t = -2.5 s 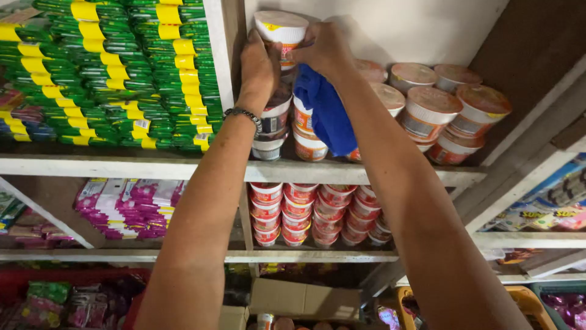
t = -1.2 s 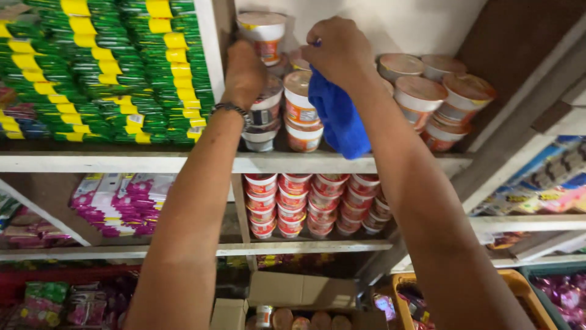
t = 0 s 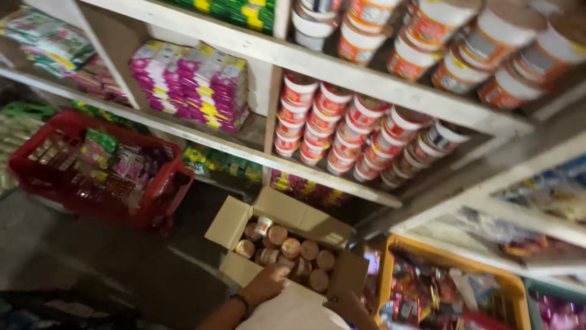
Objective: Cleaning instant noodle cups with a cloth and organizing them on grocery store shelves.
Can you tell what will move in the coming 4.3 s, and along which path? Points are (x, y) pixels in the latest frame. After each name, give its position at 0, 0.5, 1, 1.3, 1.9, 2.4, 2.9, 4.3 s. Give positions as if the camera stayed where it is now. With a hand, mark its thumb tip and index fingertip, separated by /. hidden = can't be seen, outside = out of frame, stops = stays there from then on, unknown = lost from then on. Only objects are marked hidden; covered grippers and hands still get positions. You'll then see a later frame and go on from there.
blue cloth: hidden hidden outside outside (339, 329) (317, 285) (322, 275) (338, 241)
orange and white noodle cup: (263, 225) (263, 225) (263, 225) (263, 225) (280, 202) (273, 215) (281, 194) (384, 311)
left hand: (289, 282)/(289, 271) (248, 302)/(239, 304) (278, 267)/(270, 264) (283, 231)/(276, 229) (291, 220)/(279, 212) (285, 241)/(282, 239) (303, 265)/(300, 224) (339, 300)/(332, 257)
right hand: (322, 310)/(327, 307) outside outside (340, 328)/outside (334, 322)/(338, 318) (327, 264)/(328, 267) (317, 268)/(323, 249) (344, 233)/(349, 214)

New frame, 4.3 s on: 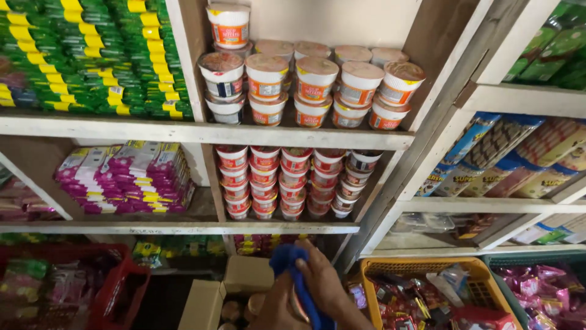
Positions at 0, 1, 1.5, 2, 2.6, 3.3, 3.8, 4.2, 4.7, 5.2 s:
blue cloth: (295, 275) (303, 269) (300, 289) (315, 302) (333, 279) (344, 294) (325, 299) (311, 291) (345, 303) (324, 281)
orange and white noodle cup: (297, 303) hidden hidden (292, 255) (290, 247) (319, 287) (309, 261) (302, 249) (319, 277) (299, 259)
left hand: outside/(294, 294) (294, 288)/(290, 259) (308, 292)/(295, 256) (305, 271)/(290, 231) (283, 251)/(293, 225) (300, 288)/(306, 248) (327, 287)/(297, 238) (312, 269)/(297, 228) (309, 286)/(310, 245) (318, 296)/(300, 235)
right hand: (298, 266)/(298, 246) (287, 310)/(279, 277) (284, 259)/(290, 229) (316, 275)/(320, 251) (350, 272)/(351, 250) (349, 246)/(315, 245) (352, 256)/(343, 251) (330, 270)/(334, 246) (339, 246)/(319, 241) (333, 266)/(327, 239)

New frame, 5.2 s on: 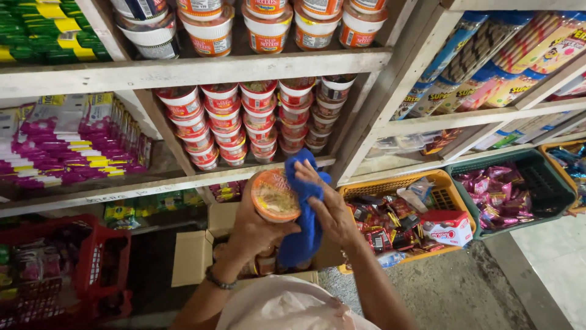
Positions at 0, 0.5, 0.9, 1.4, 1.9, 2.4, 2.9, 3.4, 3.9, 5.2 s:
blue cloth: (302, 213) (296, 201) (293, 236) (308, 208) (296, 215) (297, 229) (295, 214) (295, 218) (298, 186) (289, 35)
orange and white noodle cup: (276, 196) (267, 194) (265, 196) (262, 199) (276, 188) (278, 196) (277, 180) (277, 174) (273, 136) outside
left hand: (298, 228)/(272, 172) (288, 224)/(277, 183) (284, 222)/(274, 183) (257, 212)/(265, 179) (281, 205)/(273, 175) (272, 205)/(272, 172) (281, 187)/(274, 162) (257, 172)/(264, 156) (276, 157)/(263, 126) outside
right hand: (310, 197)/(300, 172) (282, 247)/(266, 217) (277, 219)/(263, 198) (318, 184)/(309, 172) (305, 194)/(305, 172) (310, 172)/(293, 162) (308, 183)/(306, 159) (307, 178)/(301, 163) (296, 153)/(299, 128) outside

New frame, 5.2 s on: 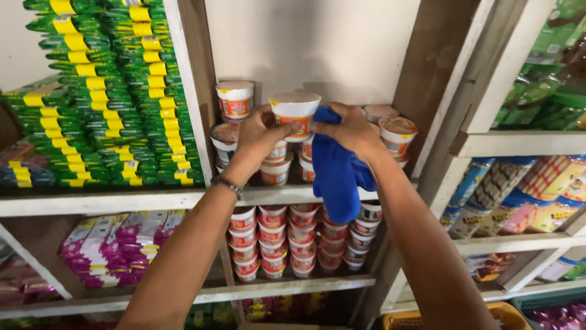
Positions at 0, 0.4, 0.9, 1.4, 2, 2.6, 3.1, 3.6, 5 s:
blue cloth: (337, 170) (319, 143) (321, 144) (322, 146) (341, 168) outside outside outside outside
orange and white noodle cup: (294, 115) (282, 89) (286, 95) (285, 95) (283, 92) hidden hidden hidden hidden
left hand: (297, 125)/(283, 107) (286, 102)/(273, 89) (288, 109)/(275, 102) (288, 110)/(275, 102) (265, 124)/(264, 115) outside outside outside outside
right hand: (313, 127)/(317, 113) (297, 101)/(300, 93) (296, 107)/(308, 107) (295, 108)/(303, 103) (331, 140)/(340, 122) outside outside outside outside

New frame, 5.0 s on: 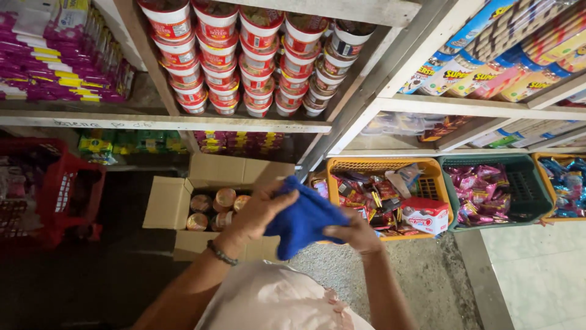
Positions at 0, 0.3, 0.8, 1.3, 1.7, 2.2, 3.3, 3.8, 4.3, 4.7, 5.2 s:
blue cloth: (302, 218) (323, 238) (325, 207) (308, 243) (293, 246) (282, 245) (283, 223) (298, 205) (313, 197) (339, 211) (303, 240)
orange and white noodle cup: (223, 221) (223, 221) (223, 221) (223, 221) (223, 221) (223, 207) (237, 202) (267, 190) (280, 189) (278, 213) (288, 225)
left hand: (295, 195)/(302, 196) (318, 214)/(327, 209) (282, 197)/(286, 189) (301, 230)/(298, 233) (272, 249)/(260, 242) (235, 213)/(220, 200) (223, 203)/(224, 193) (280, 214)/(262, 168) (291, 227)/(264, 162) (288, 256)/(267, 182) (315, 257)/(298, 197)
right hand: (325, 230)/(317, 213) (369, 227)/(335, 211) (347, 206)/(330, 197) (328, 228)/(310, 225) (291, 235)/(287, 238) (280, 241)/(280, 241) (286, 213)/(281, 214) (308, 188)/(292, 186) (328, 183)/(307, 177) (351, 204)/(353, 184) (300, 267)/(304, 226)

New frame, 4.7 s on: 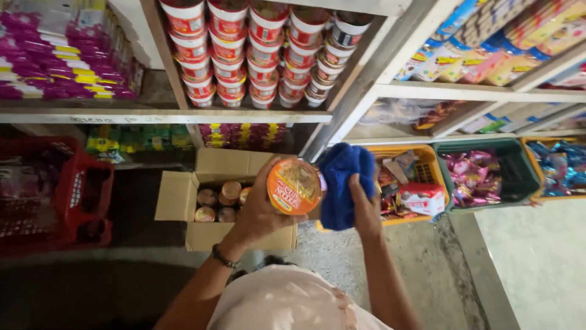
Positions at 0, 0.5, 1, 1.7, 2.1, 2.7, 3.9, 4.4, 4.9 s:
blue cloth: (345, 185) (320, 202) (325, 186) (326, 218) (319, 198) (337, 194) (386, 188) (353, 181) (340, 198)
orange and white noodle cup: (294, 186) (297, 190) (301, 195) (297, 178) (299, 171) (303, 160) (327, 177) (322, 195) hidden
left hand: (306, 219)/(284, 159) (329, 219)/(314, 167) (338, 218)/(316, 176) (328, 217)/(303, 176) (339, 229)/(317, 180) (352, 204)/(327, 162) (373, 219)/(351, 169) (370, 223)/(348, 181) (337, 206)/(326, 179)
right hand: (356, 177)/(357, 162) (318, 226)/(320, 191) (317, 182)/(319, 159) (318, 237)/(317, 214) (311, 196)/(313, 166) (331, 207)/(329, 185) (384, 193)/(376, 181) (344, 178)/(340, 155) (322, 222)/(327, 190)

